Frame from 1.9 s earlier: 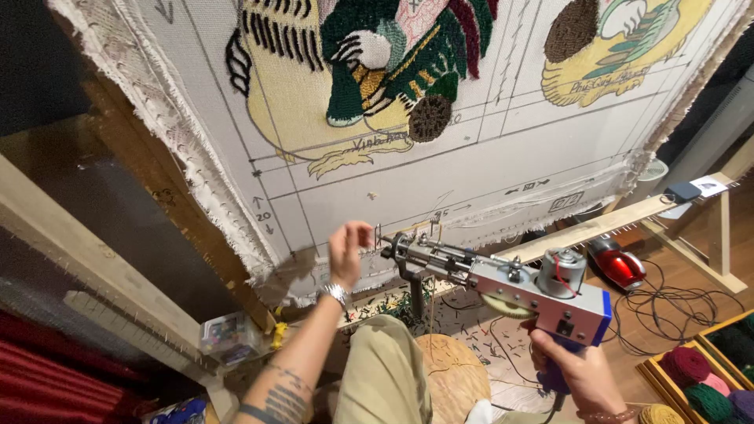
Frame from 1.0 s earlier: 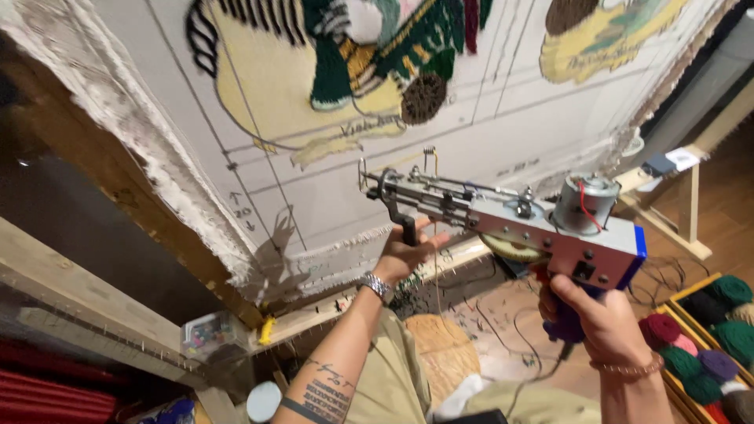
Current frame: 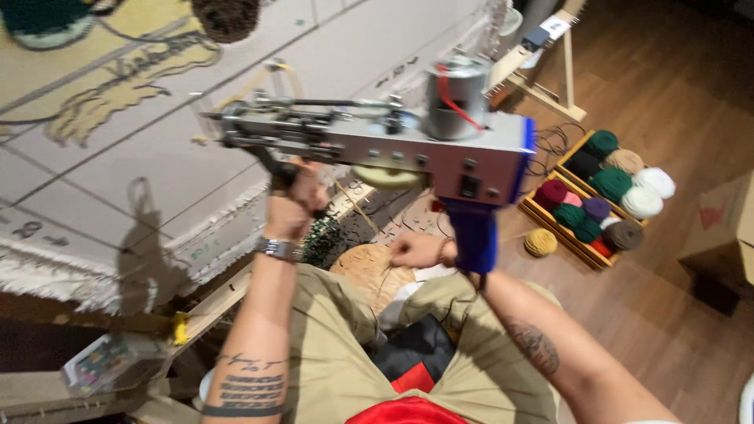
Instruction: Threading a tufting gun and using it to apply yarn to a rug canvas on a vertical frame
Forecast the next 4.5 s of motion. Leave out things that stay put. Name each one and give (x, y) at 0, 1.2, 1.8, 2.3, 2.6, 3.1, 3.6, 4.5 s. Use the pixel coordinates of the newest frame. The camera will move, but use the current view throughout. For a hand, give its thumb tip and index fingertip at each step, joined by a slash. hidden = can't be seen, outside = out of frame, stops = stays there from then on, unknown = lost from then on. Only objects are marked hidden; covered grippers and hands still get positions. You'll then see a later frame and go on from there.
silver and blue tufting gun: (398, 147) (327, 179) (354, 143) (393, 146) (398, 146) (401, 117) (382, 61) (324, 58)
yellow yarn strand: (359, 210) (506, 101) (325, 220) (332, 234) (333, 235) (317, 209) (322, 160) (278, 167)
left hand: (309, 161)/(305, 171) (280, 194)/(277, 221) (286, 177)/(291, 190) (308, 178)/(313, 189) (315, 182)/(316, 183) (303, 151)/(297, 138) (263, 90)/(254, 81) (225, 90)/(224, 89)
right hand: (393, 262)/(403, 260) (529, 46)/(507, 41) (467, 221)/(434, 189) (432, 188)/(440, 202) (434, 189)/(442, 206) (430, 184)/(445, 199) (393, 164)/(412, 177) (352, 167)/(355, 145)

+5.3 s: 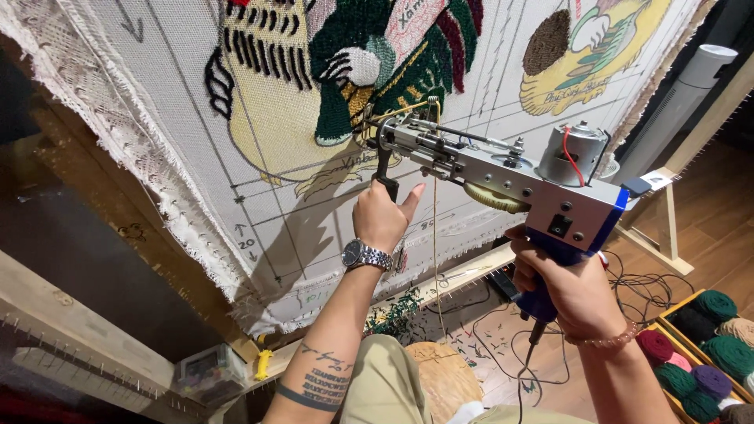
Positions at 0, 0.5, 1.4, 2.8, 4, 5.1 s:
silver and blue tufting gun: (512, 181) (514, 179) (510, 178) (438, 165) (510, 181) (506, 183)
yellow yarn strand: (436, 241) (440, 240) (435, 238) (402, 225) (426, 232) (423, 237)
left hand: (423, 186)/(387, 202) (426, 187)/(390, 204) (422, 183)/(393, 199) (389, 162)/(387, 166) (433, 176)/(440, 182) (440, 192)/(442, 188)
right hand: (521, 247)/(507, 237) (527, 250)/(517, 239) (521, 244)/(508, 232) (437, 218)/(441, 235) (521, 250)/(507, 229) (518, 247)/(505, 230)

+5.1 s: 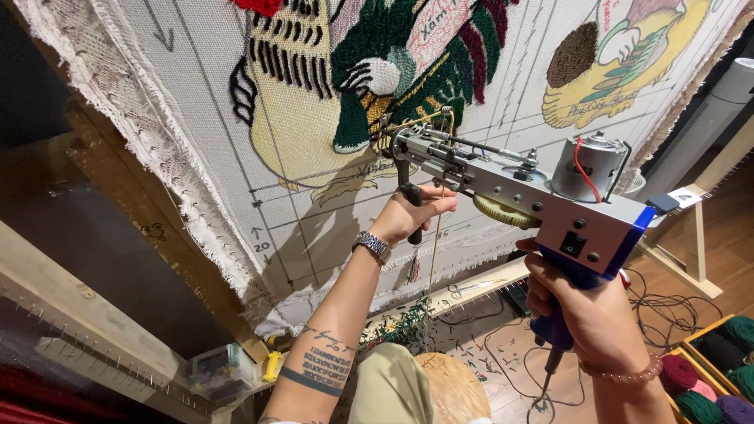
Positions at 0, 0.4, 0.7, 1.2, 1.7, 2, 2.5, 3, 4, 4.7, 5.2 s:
silver and blue tufting gun: (522, 197) (507, 189) (485, 185) (446, 171) (450, 165) (474, 173) (549, 193) (533, 195) (529, 192) (464, 180) (454, 168)
yellow yarn strand: (435, 247) (432, 247) (424, 240) (411, 232) (410, 223) (420, 231) (446, 249) (445, 251) (441, 250) (418, 237) (420, 213)
left hand: (454, 202)/(456, 199) (450, 197)/(451, 194) (439, 183)/(439, 190) (412, 172)/(400, 175) (418, 163)/(415, 161) (435, 173)/(423, 176) (466, 192)/(467, 193) (464, 200)/(464, 198) (460, 199)/(460, 193) (427, 177)/(417, 185) (420, 167)/(411, 172)
right hand: (532, 263)/(519, 245) (520, 256)/(510, 239) (493, 251)/(493, 232) (444, 228)/(452, 232) (449, 221)/(458, 234) (480, 237)/(480, 221) (560, 272)/(541, 247) (544, 266)/(530, 249) (538, 259)/(523, 244) (463, 241)/(461, 232) (460, 240)/(457, 230)

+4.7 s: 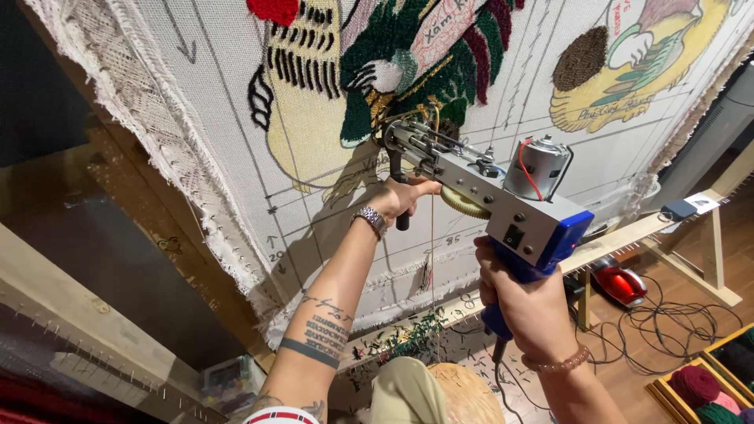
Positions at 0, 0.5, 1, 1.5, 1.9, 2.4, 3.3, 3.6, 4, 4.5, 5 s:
silver and blue tufting gun: (481, 191) (470, 178) (512, 190) (582, 213) (552, 210) (540, 204) (479, 173) (506, 185) (571, 204) (562, 210) (549, 203)
yellow yarn strand: (431, 247) (434, 224) (451, 245) (482, 262) (468, 263) (466, 257) (433, 229) (454, 237) (468, 254) (478, 262) (466, 260)
left hand: (441, 186)/(429, 194) (434, 177)/(424, 182) (459, 190)/(453, 188) (496, 211)/(500, 208) (484, 215)/(487, 209) (478, 210)/(479, 206) (440, 172)/(436, 173) (457, 184)/(439, 180) (494, 200)/(490, 203) (491, 210)/(492, 212) (483, 206)/(484, 206)
right hand: (483, 255)/(480, 246) (479, 253)/(474, 243) (519, 262)/(515, 247) (591, 294)/(581, 278) (569, 288)/(554, 265) (555, 279)/(542, 258) (487, 238)/(486, 233) (510, 248)/(505, 235) (578, 285)/(563, 260) (578, 288)/(561, 264) (564, 279)/(548, 258)

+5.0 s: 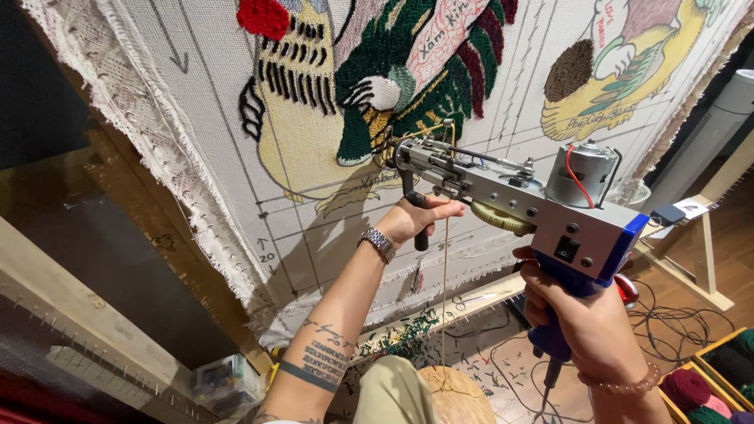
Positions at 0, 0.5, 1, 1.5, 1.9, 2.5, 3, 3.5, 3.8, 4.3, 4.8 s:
silver and blue tufting gun: (518, 204) (501, 195) (466, 182) (463, 174) (482, 177) (548, 205) (557, 213) (554, 212) (542, 206) (526, 199) (483, 183)
yellow yarn strand: (445, 259) (438, 256) (424, 237) (419, 229) (445, 232) (463, 260) (460, 260) (472, 262) (457, 259) (451, 258) (436, 247)
left hand: (460, 207)/(463, 207) (452, 200)/(452, 202) (430, 188)/(419, 189) (428, 178)/(419, 183) (440, 182)/(428, 181) (478, 203)/(480, 207) (477, 216)/(472, 217) (483, 207)/(484, 216) (476, 211)/(477, 211) (469, 208)/(469, 207) (443, 188)/(431, 187)
right hand: (527, 273)/(515, 254) (509, 263)/(501, 245) (470, 246)/(466, 233) (468, 242)/(466, 233) (482, 242)/(476, 230) (552, 280)/(542, 270) (561, 286)/(547, 267) (563, 286)/(546, 265) (549, 280)/(534, 261) (536, 269)/(521, 254) (490, 244)/(485, 235)

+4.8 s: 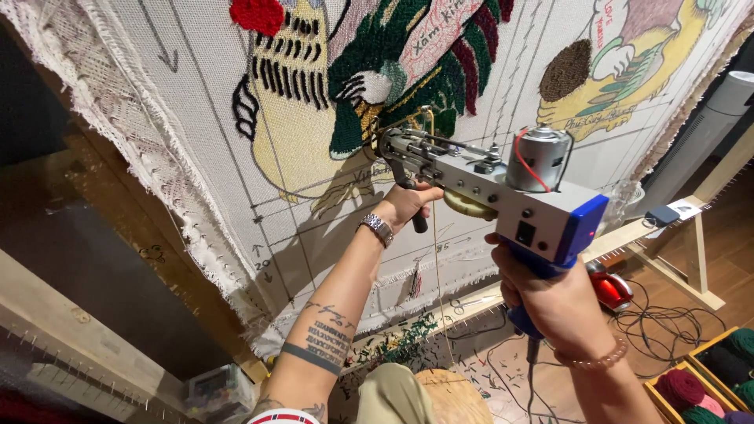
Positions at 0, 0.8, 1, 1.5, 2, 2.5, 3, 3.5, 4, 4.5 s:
silver and blue tufting gun: (485, 188) (479, 176) (495, 185) (583, 211) (544, 209) (526, 200) (479, 182) (476, 172) (525, 196) (573, 213)
yellow yarn strand: (436, 253) (457, 236) (448, 246) (477, 267) (471, 271) (462, 262) (438, 247) (438, 237) (458, 250) (487, 267)
left hand: (443, 192)/(430, 190) (435, 180)/(429, 188) (448, 188)/(433, 191) (495, 206)/(497, 207) (480, 216)/(483, 214) (473, 211)/(473, 208) (439, 187)/(429, 186) (433, 179)/(424, 187) (466, 195)/(461, 197) (492, 207)/(494, 215)
right hand: (496, 254)/(490, 244) (482, 244)/(476, 231) (499, 255)/(493, 243) (587, 298)/(568, 271) (560, 291)/(544, 272) (541, 279)/(529, 261) (489, 244)/(490, 243) (479, 237)/(479, 234) (541, 272)/(525, 248) (587, 301)/(563, 274)

